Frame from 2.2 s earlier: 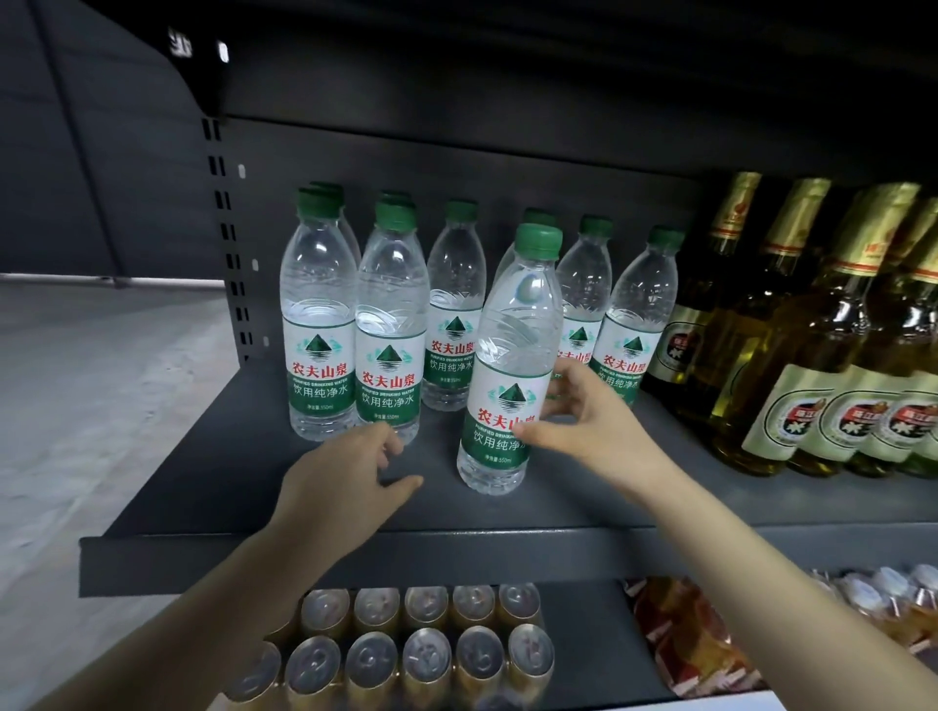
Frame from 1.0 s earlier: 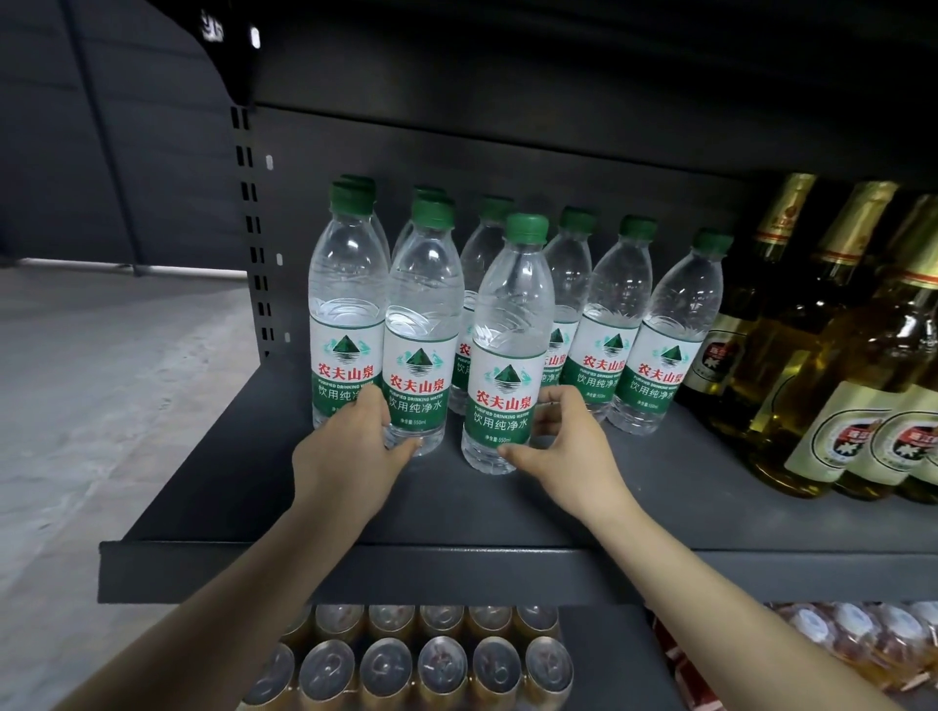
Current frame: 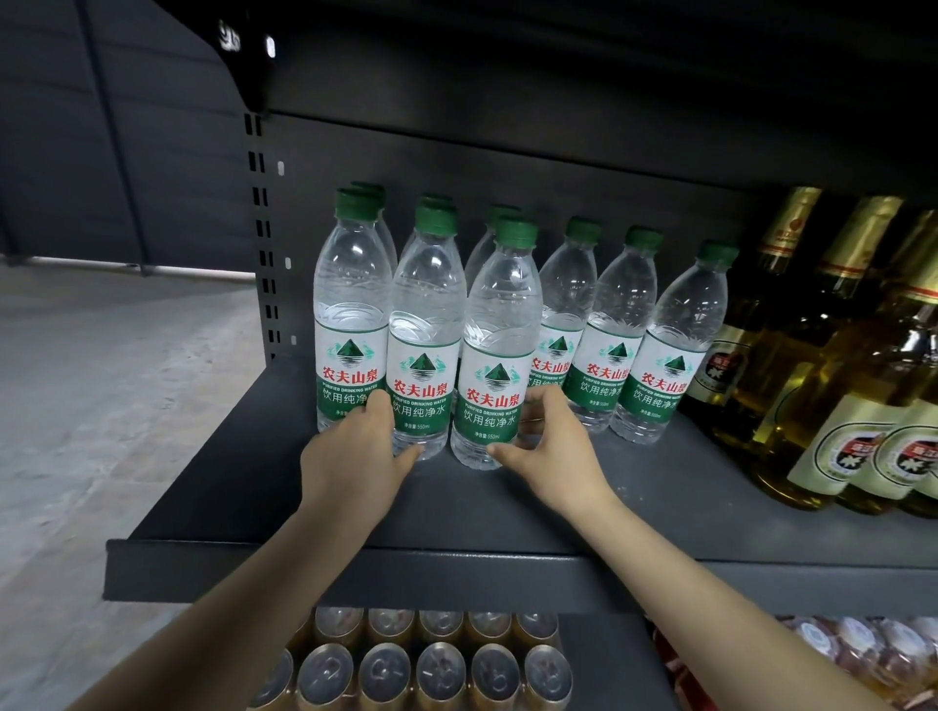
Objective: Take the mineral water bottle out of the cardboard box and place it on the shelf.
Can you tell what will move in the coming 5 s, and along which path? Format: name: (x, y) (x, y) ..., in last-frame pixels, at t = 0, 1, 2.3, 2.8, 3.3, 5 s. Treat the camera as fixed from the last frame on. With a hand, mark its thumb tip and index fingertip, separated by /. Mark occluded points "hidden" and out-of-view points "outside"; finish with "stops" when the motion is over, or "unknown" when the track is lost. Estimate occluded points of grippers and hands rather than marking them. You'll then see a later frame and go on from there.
left hand: (419, 430)/(387, 420) (454, 463)/(443, 452) outside outside outside unknown
right hand: (487, 444)/(511, 403) (558, 475)/(563, 446) outside outside outside outside

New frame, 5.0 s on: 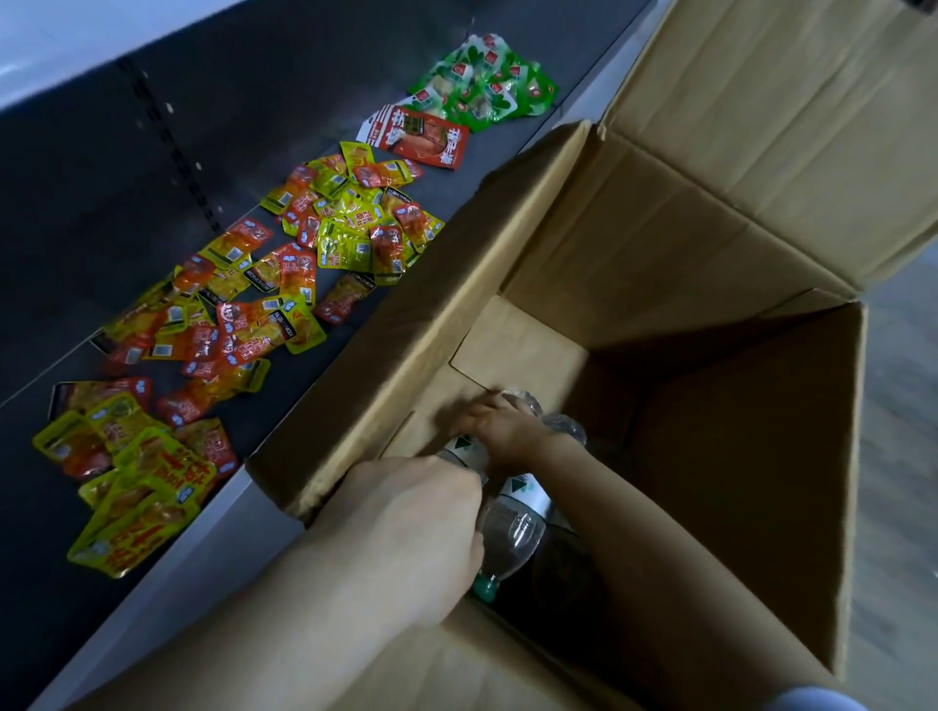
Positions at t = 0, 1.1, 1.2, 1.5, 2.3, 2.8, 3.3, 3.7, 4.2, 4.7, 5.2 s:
green-capped water bottle: (472, 447) (566, 400) (574, 390) (637, 354) hidden hidden hidden hidden hidden hidden hidden
right hand: (484, 465)/(446, 424) (564, 430)/(563, 361) (574, 428)/(582, 359) (608, 423)/(643, 354) unknown

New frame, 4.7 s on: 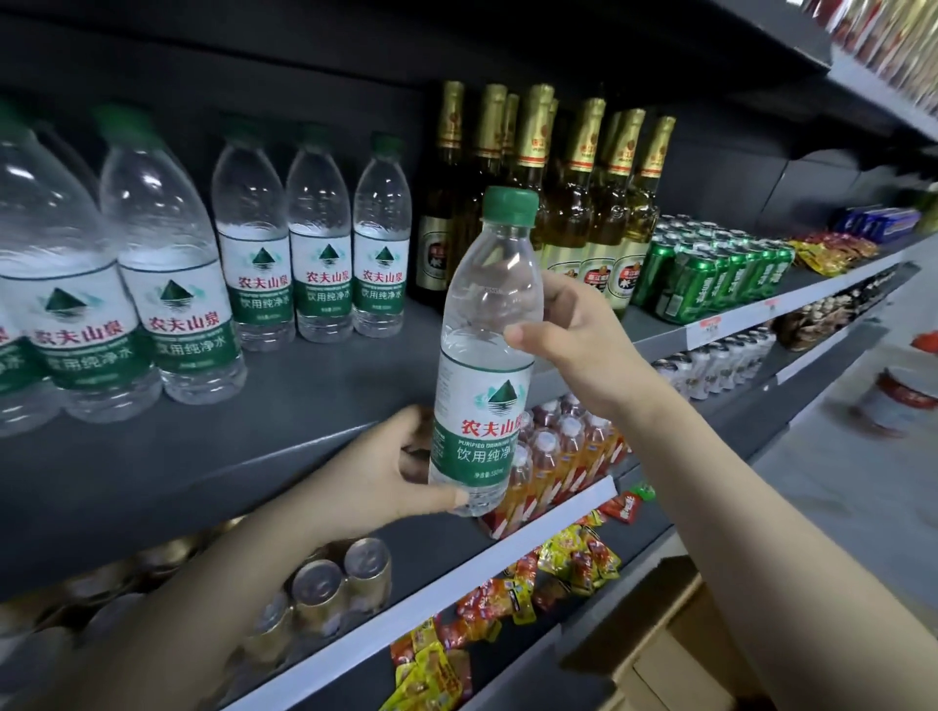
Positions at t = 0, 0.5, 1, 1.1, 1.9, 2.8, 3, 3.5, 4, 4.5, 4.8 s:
green-capped water bottle: (488, 356) (395, 288) (314, 267) (306, 269) (311, 276) (309, 275) (302, 270) (283, 263) stops
left hand: (473, 504)/(461, 435) (348, 406)/(347, 393) (219, 384)/(223, 386) (207, 383)/(211, 386) (191, 348)/(152, 338) (212, 366)/(165, 375) stops
right hand: (498, 329)/(477, 295) (392, 271)/(399, 231) (308, 254)/(316, 212) (302, 256)/(306, 214) (329, 320)/(321, 255) (314, 396)/(327, 330) (308, 389)/(324, 327) (300, 376)/(319, 336) (288, 382)/(316, 338) stops

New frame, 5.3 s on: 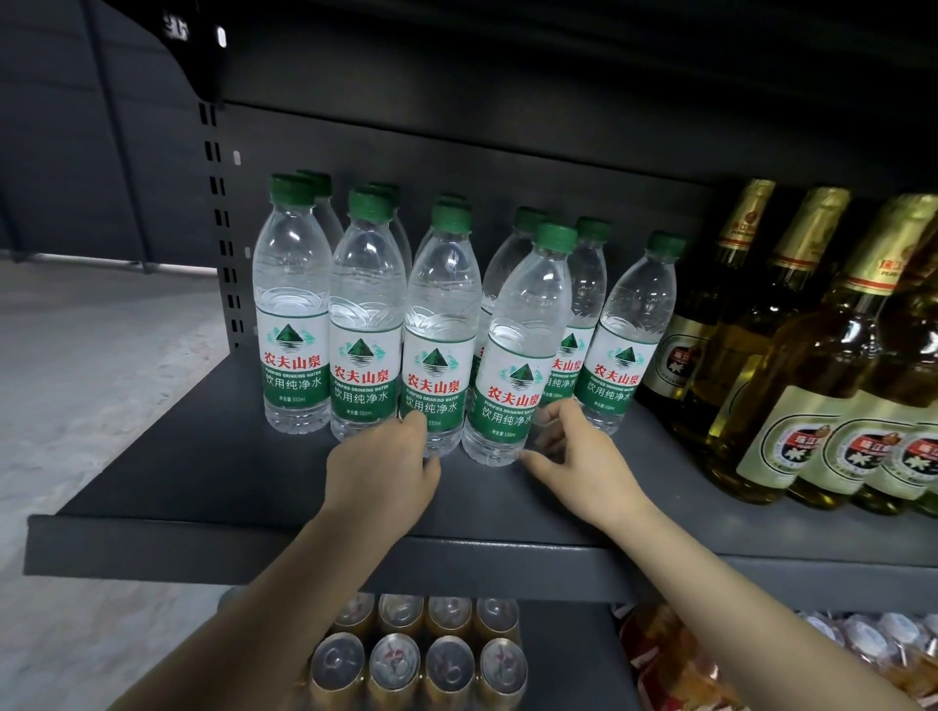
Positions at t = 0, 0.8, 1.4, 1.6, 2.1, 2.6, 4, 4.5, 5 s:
left hand: (437, 433)/(422, 431) (506, 505)/(495, 490) (667, 686)/(670, 641) outside outside outside outside unknown
right hand: (516, 453)/(536, 425) (598, 519)/(607, 490) outside/(809, 686) outside outside outside outside outside outside

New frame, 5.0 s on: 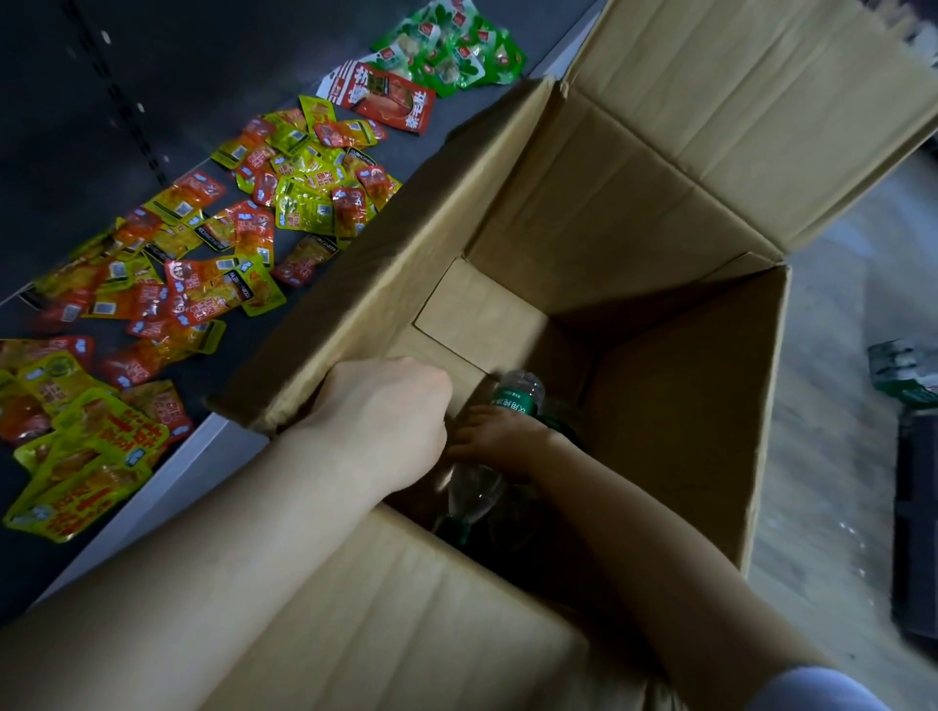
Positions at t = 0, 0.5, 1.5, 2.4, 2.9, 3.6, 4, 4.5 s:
green-capped water bottle: (490, 454) (510, 432) hidden hidden hidden hidden hidden hidden
left hand: (434, 401)/(418, 396) (472, 375)/(453, 380) unknown
right hand: (501, 467)/(445, 446) (512, 436)/(484, 394) unknown

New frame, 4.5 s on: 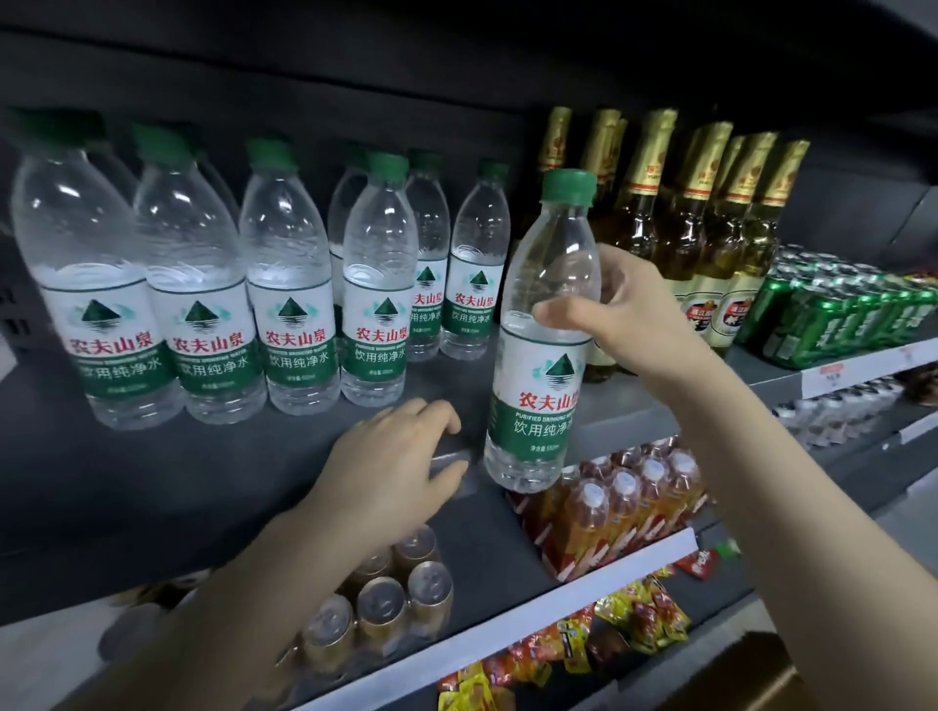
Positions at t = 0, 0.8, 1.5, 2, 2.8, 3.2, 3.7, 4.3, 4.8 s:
green-capped water bottle: (544, 337) (494, 303) (496, 307) (492, 306) (450, 290) (447, 287) stops
left hand: (471, 444)/(466, 408) (403, 416)/(395, 400) (396, 372)/(363, 372) (390, 369)/(349, 373) (392, 368)/(351, 370) (391, 369)/(352, 370) (390, 366)/(351, 368) stops
right hand: (527, 316)/(538, 283) (482, 283)/(499, 247) (500, 387)/(500, 324) (485, 405)/(496, 344) (451, 383)/(466, 331) (447, 382)/(463, 331) stops

